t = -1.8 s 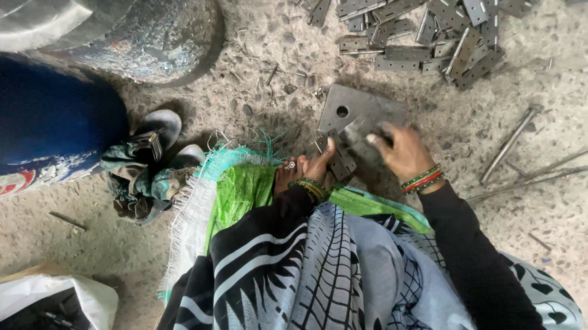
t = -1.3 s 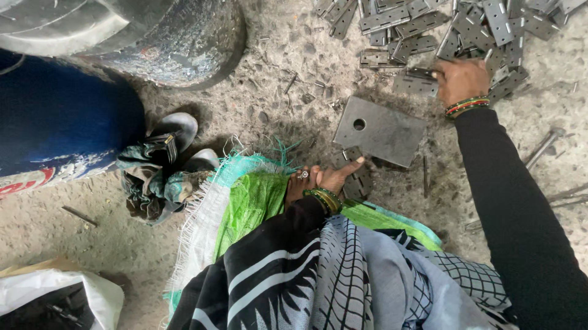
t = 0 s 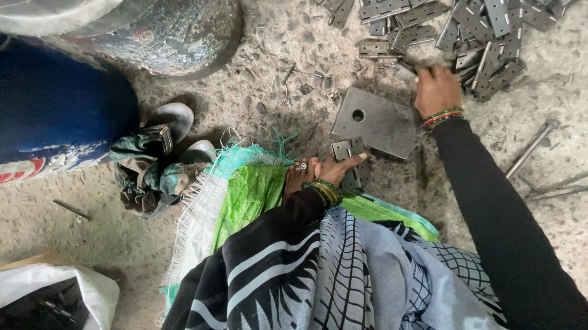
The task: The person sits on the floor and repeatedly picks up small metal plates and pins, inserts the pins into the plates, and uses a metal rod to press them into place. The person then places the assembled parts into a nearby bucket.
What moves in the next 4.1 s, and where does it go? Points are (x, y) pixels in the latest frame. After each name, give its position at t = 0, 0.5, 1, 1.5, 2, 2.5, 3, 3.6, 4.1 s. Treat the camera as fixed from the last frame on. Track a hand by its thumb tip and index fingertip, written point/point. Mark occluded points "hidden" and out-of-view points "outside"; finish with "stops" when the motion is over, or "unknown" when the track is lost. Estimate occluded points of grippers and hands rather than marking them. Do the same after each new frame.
steel hinge: (413, 70) (498, 41) (407, 137) (375, 156) (384, 156) (382, 149) hidden hidden hidden
steel hinge: (487, 66) (487, 66) (487, 66) (487, 66) (487, 66) (487, 66) (492, 53) (455, 124) (391, 137)
left hand: (362, 156)/(337, 160) (364, 156)/(356, 155) (361, 161)/(349, 168) (368, 157)/(353, 163) (363, 158)/(355, 157) (356, 152)/(341, 161) (357, 156)/(351, 155) (363, 153)/(354, 156) (365, 156)/(334, 157)
right hand: (422, 84)/(423, 73) (493, 65)/(504, 58) (408, 148)/(416, 127) (377, 169)/(389, 155) (389, 158)/(387, 159) (396, 151)/(398, 144) (479, 63)/(507, 60) (447, 137)/(461, 103) (393, 154)/(405, 136)

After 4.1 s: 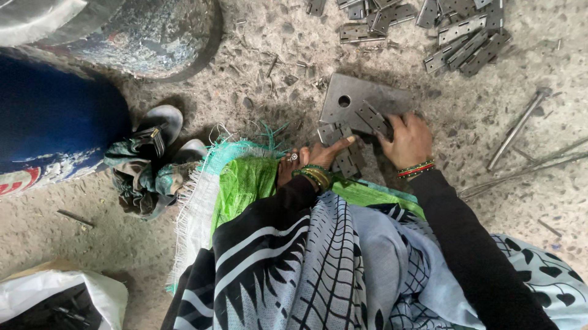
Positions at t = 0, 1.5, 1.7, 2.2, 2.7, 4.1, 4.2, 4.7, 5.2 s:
first stack of steel hinges: (340, 148) (331, 145) (329, 138) (337, 146) (326, 134) (320, 168) (321, 168) (328, 170) (329, 165)
steel hinge: (372, 119) (366, 130) (352, 132) hidden hidden hidden hidden hidden hidden
steel hinge: (485, 52) (485, 52) (485, 52) (492, 44) (466, 15) hidden hidden hidden hidden
steel hinge: (443, 57) (443, 57) (443, 57) (443, 57) (443, 57) (443, 57) (443, 57) (418, 121) (386, 130)
left hand: (350, 141)/(323, 147) (337, 136)/(333, 134) (333, 130)/(335, 138) (346, 141)/(341, 142) (336, 131)/(329, 139) (330, 166)/(314, 163) (333, 167)/(315, 164) (337, 166)/(331, 157) (341, 166)/(331, 159)
right hand: (378, 137)/(387, 118) (380, 133)/(380, 127) (359, 153)/(361, 140) (473, 53)/(496, 65) (449, 43)/(467, 30) (447, 70)/(447, 38) (451, 76)/(453, 45) (425, 124)/(433, 107) (402, 115)/(396, 120)

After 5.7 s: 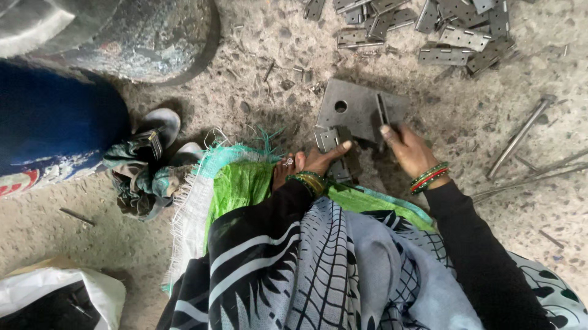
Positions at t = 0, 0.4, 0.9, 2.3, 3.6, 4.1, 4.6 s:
first stack of steel hinges: (336, 151) (333, 152) (343, 142) (365, 129) hidden hidden hidden
steel hinge: (382, 115) (362, 151) (362, 150) hidden hidden hidden hidden
thick metal rod: (518, 138) (518, 138) (518, 138) (410, 124) (513, 136) (520, 129) (514, 132)
left hand: (346, 151)/(340, 151) (346, 149)/(340, 147) (358, 153)/(353, 142) (373, 139)/(374, 119) (317, 176)/(307, 157) (319, 170)/(311, 152) (350, 158)/(353, 149)
right hand: (386, 134)/(391, 142) (370, 157)/(371, 153) (380, 177)/(380, 157) (408, 164)/(401, 158) (512, 145)/(520, 154) (512, 131)/(520, 129) (437, 11)/outside

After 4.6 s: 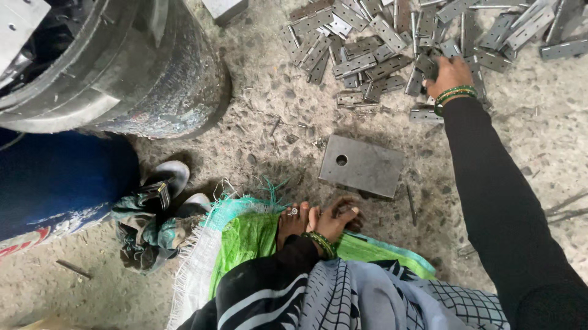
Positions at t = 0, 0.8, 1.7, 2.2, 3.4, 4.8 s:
thick metal rod: (509, 189) (495, 193) stops
steel hinge: (427, 66) (375, 188) (349, 211) (337, 205) (335, 203) hidden
steel hinge: (426, 113) (426, 113) (430, 119) (420, 155) (351, 193) hidden
steel hinge: (450, 107) (450, 107) (440, 116) (436, 131) (436, 131) (415, 143)
tarnished steel hinge: (470, 116) (470, 116) (470, 116) (470, 116) (470, 116) (465, 130)
left hand: (355, 212)/(357, 202) (348, 199)/(355, 195) (345, 198)/(339, 203) (342, 196)/(348, 200) (351, 198)/(346, 196) (349, 197)/(337, 199)
right hand: (424, 81)/(440, 60) (383, 187)/(387, 196) (442, 128)/(460, 115) (424, 169)/(436, 158) (363, 205)/(372, 194) (448, 145)/(445, 142)

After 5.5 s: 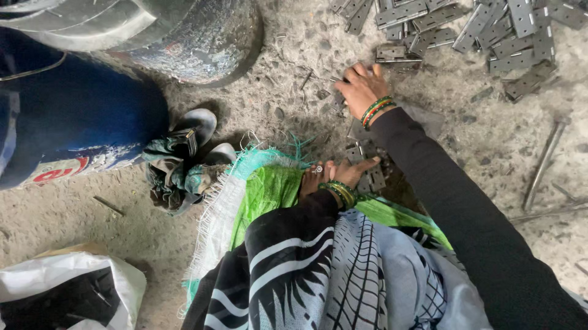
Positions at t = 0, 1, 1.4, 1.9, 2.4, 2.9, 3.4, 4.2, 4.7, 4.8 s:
steel hinge: (347, 88) (412, 139) (394, 155) (388, 161) hidden hidden hidden hidden hidden hidden
steel hinge: hidden hidden hidden (567, 48) (541, 33) (484, 114) (398, 156) hidden hidden hidden
tarnished steel hinge: (530, 81) (530, 81) (530, 81) (530, 81) (530, 81) (530, 81) (530, 81) (538, 86) (491, 150) (476, 136)
left hand: (376, 158)/(346, 163) (375, 157)/(349, 161) (377, 157)/(369, 162) (368, 153)/(366, 153) (375, 156)/(372, 153) (375, 156)/(372, 154) (375, 157)/(348, 161) (373, 162)/(369, 161) stops
right hand: (352, 99)/(339, 86) (415, 155)/(425, 134) (391, 171)/(397, 161) (386, 166)/(382, 159) (518, 54)/(549, 57) (483, 137)/(478, 126) (404, 164)/(406, 161) (504, 92)/(539, 84) (494, 133)/(486, 138) (486, 142)/(477, 139)

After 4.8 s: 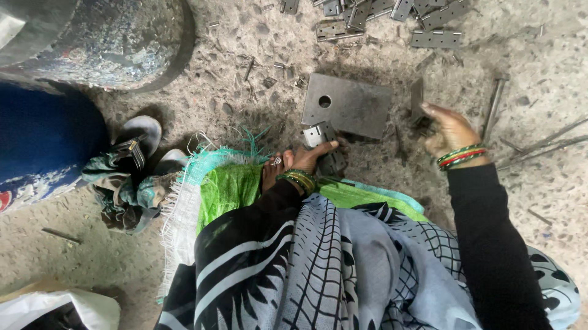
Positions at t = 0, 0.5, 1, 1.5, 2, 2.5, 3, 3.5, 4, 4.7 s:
second stack of steel hinges: (322, 147) (323, 148) (318, 144) (312, 152) (323, 143) (321, 139) stops
tarnished steel hinge: (417, 101) (400, 86) (338, 145) (321, 136) hidden hidden hidden hidden hidden hidden
steel hinge: (445, 15) (445, 15) (445, 15) (445, 15) (442, 11) (414, 53) (418, 79) (354, 111) hidden hidden
steel hinge: (435, 39) (435, 39) (435, 39) (435, 39) (435, 39) (435, 39) (435, 39) (435, 39) (427, 40) (416, 68)
left hand: (333, 143)/(331, 146) (332, 143)/(324, 151) (333, 140)/(326, 147) (323, 137)/(319, 153) (334, 143)/(332, 141) (333, 143)/(332, 142) (330, 139)/(332, 144) (320, 133)/(318, 134) (328, 140)/(326, 146) (326, 140)/(327, 142)
right hand: (430, 105)/(422, 104) (390, 116)/(386, 112) (355, 151)/(356, 143) (332, 172)/(332, 152) (450, 22)/outside (420, 77)/(439, 49) (434, 92)/(425, 87) (366, 129)/(371, 126) (407, 62)/(415, 41) (415, 104)/(410, 101)

